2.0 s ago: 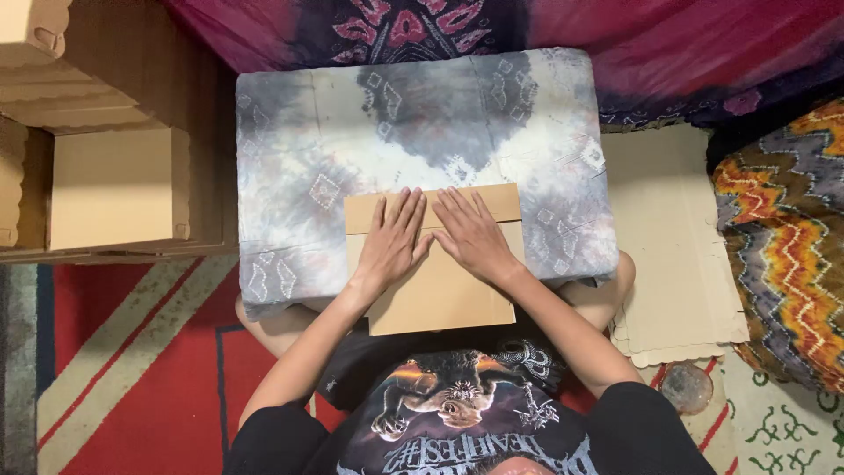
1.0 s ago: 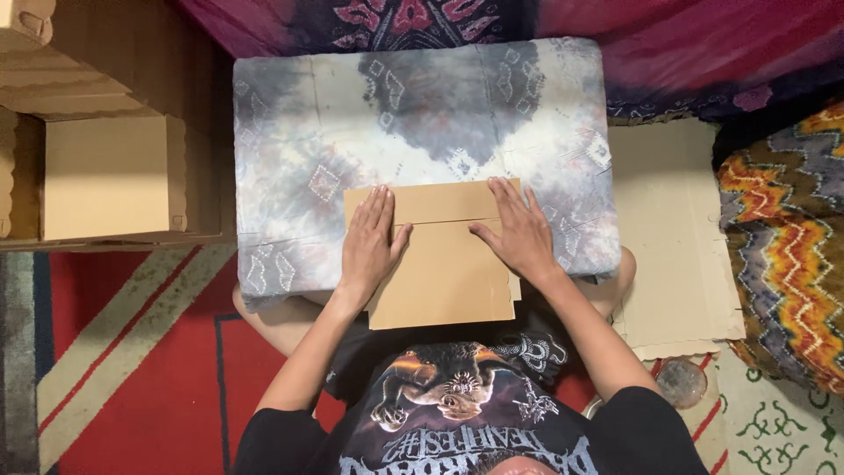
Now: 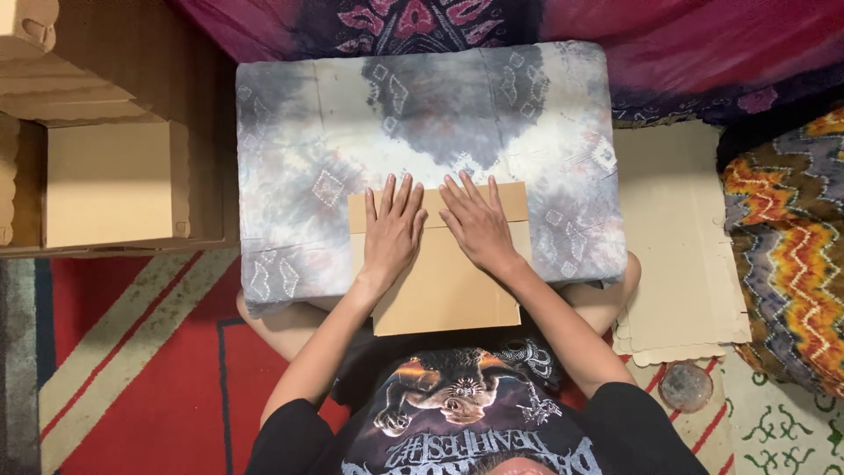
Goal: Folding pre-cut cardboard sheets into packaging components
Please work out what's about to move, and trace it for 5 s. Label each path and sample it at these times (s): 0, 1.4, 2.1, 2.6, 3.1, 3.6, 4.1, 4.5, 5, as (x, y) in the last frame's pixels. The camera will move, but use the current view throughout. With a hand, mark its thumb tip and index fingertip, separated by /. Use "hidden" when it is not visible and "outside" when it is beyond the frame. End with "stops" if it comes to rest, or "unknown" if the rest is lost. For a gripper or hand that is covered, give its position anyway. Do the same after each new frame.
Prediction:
left hand: (427, 213)/(421, 184) (426, 222)/(426, 196) (396, 232)/(378, 200) (430, 220)/(428, 190) (419, 221)/(414, 193) (391, 227)/(387, 199) (407, 231)/(404, 198) (427, 229)/(426, 196) (414, 237)/(396, 201)
right hand: (439, 212)/(439, 188) (465, 223)/(470, 193) (495, 215)/(507, 191) (428, 218)/(428, 193) (451, 219)/(445, 190) (495, 217)/(496, 191) (472, 220)/(474, 195) (427, 228)/(423, 198) (458, 232)/(466, 197)

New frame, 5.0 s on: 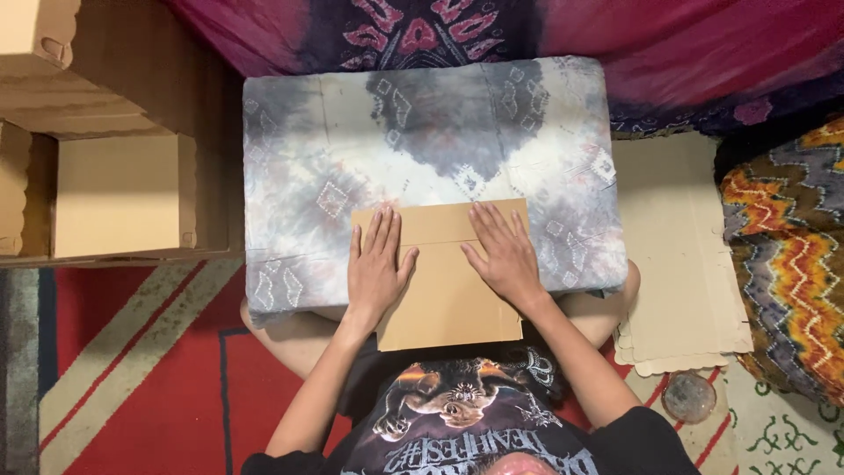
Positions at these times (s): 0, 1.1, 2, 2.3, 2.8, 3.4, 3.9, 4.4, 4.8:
left hand: (417, 251)/(399, 215) (440, 252)/(433, 216) (437, 250)/(431, 216) (438, 254)/(432, 219) (431, 248)/(424, 215) (429, 250)/(430, 220) (420, 228)/(426, 202) (439, 241)/(436, 211) (436, 248)/(421, 213)
right hand: (460, 246)/(468, 212) (435, 248)/(430, 216) (437, 248)/(430, 218) (437, 251)/(431, 221) (462, 240)/(466, 211) (470, 235)/(473, 214) (460, 216)/(461, 200) (439, 233)/(434, 210) (456, 240)/(456, 212)

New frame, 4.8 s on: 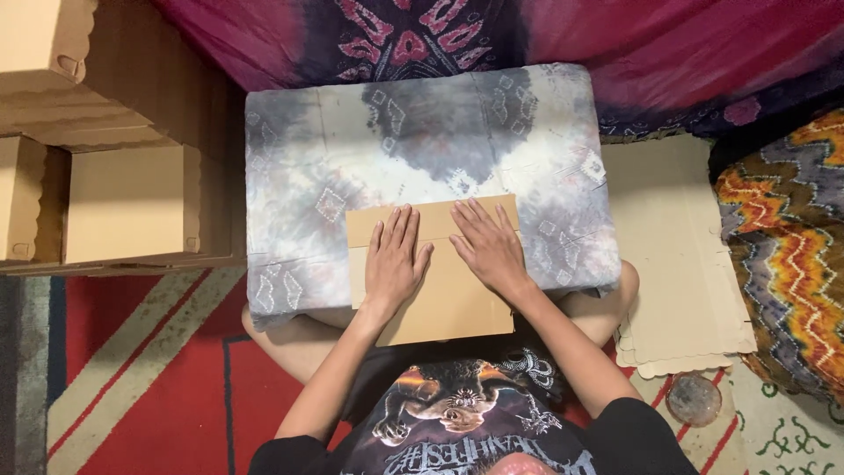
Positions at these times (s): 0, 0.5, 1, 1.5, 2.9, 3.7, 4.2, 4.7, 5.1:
left hand: (432, 246)/(417, 212) (422, 249)/(394, 212) (433, 243)/(427, 209) (434, 242)/(427, 208) (426, 244)/(422, 207) (395, 238)/(393, 211) (408, 235)/(397, 207) (426, 227)/(423, 199) (402, 232)/(395, 203)
right hand: (451, 239)/(451, 211) (467, 232)/(482, 202) (429, 233)/(427, 210) (431, 231)/(425, 205) (427, 239)/(422, 203) (486, 224)/(488, 193) (462, 224)/(464, 199) (430, 227)/(431, 195) (456, 224)/(458, 195)

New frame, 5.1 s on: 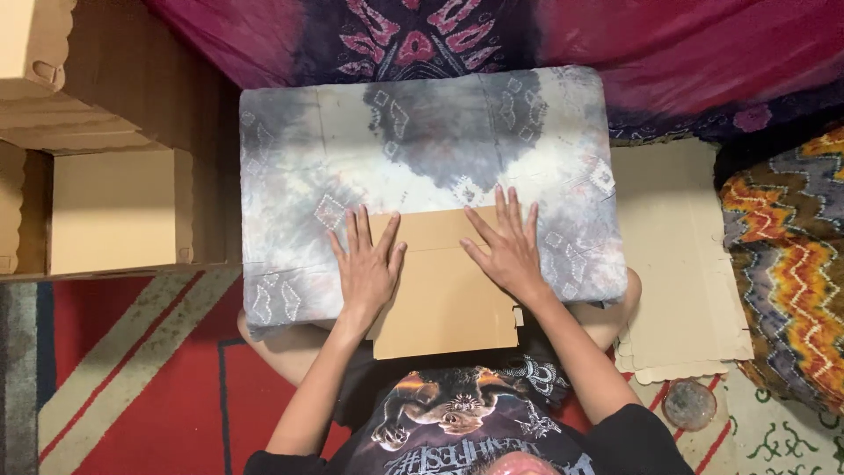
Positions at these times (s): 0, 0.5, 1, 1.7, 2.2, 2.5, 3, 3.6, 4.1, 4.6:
left hand: (404, 246)/(397, 216) (380, 251)/(376, 223) (432, 249)/(429, 219) (381, 250)/(377, 222) (395, 253)/(385, 223) (416, 243)/(411, 215) (415, 241)/(413, 215) (377, 248)/(379, 222) (401, 246)/(395, 218) (415, 241)/(415, 213)
right hand: (461, 240)/(463, 209) (502, 237)/(505, 211) (432, 245)/(429, 219) (488, 238)/(495, 210) (473, 240)/(477, 215) (428, 242)/(425, 218) (438, 239)/(439, 213) (500, 230)/(497, 209) (458, 235)/(464, 214) (426, 240)/(426, 214)

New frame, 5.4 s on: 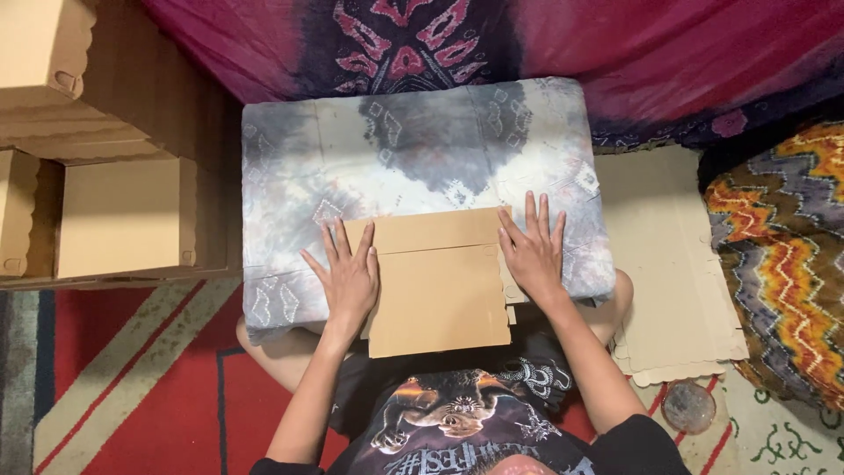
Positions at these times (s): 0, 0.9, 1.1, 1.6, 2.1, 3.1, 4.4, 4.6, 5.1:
left hand: (372, 250)/(372, 224) (431, 263)/(420, 223) (429, 261)/(413, 223) (405, 265)/(380, 229) (441, 249)/(442, 218) (462, 222)/(445, 188) (460, 210)/(468, 188) stops
right hand: (500, 231)/(498, 212) (426, 249)/(422, 223) (434, 252)/(433, 222) (476, 249)/(489, 217) (508, 243)/(514, 205) (463, 241)/(464, 215) (467, 203)/(469, 194) (467, 205)/(468, 197) (469, 222)/(471, 210)

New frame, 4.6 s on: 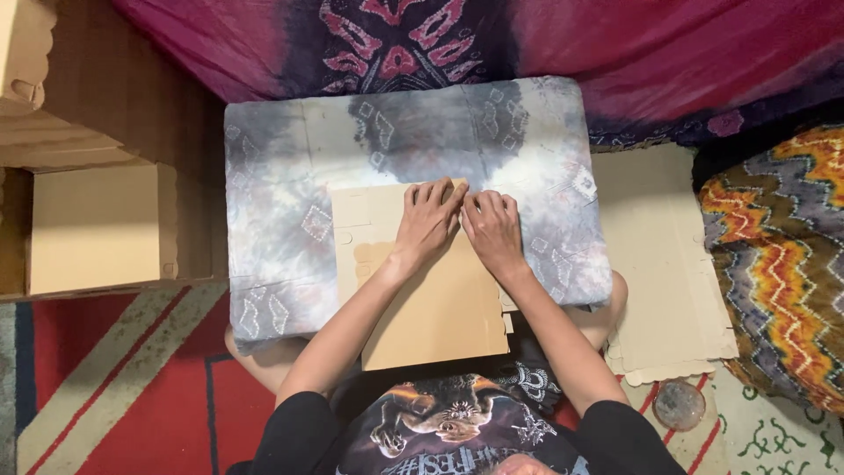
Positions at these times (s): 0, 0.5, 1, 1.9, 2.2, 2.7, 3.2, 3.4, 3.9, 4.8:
pre-cut brown cardboard box blank: (425, 274) (425, 278) (427, 302) (426, 299) (428, 300) (428, 298) (427, 288) (429, 289) (427, 292) (416, 236)
left hand: (455, 215)/(464, 188) (456, 218)/(466, 191) (452, 239)/(461, 212) (453, 231)/(459, 206) (463, 233)/(460, 208) (465, 263)/(470, 234) (460, 251)/(463, 224) (429, 256)/(425, 226) (373, 289)/(333, 259) (358, 233)/(325, 214)
right hand: (462, 209)/(463, 201) (464, 227)/(467, 215) (463, 247)/(462, 233) (459, 251)/(464, 236) (463, 262)/(466, 240) (462, 271)/(467, 242) (459, 260)/(466, 232) (470, 259)/(479, 230) (478, 266)/(505, 229) (486, 214)/(509, 185)

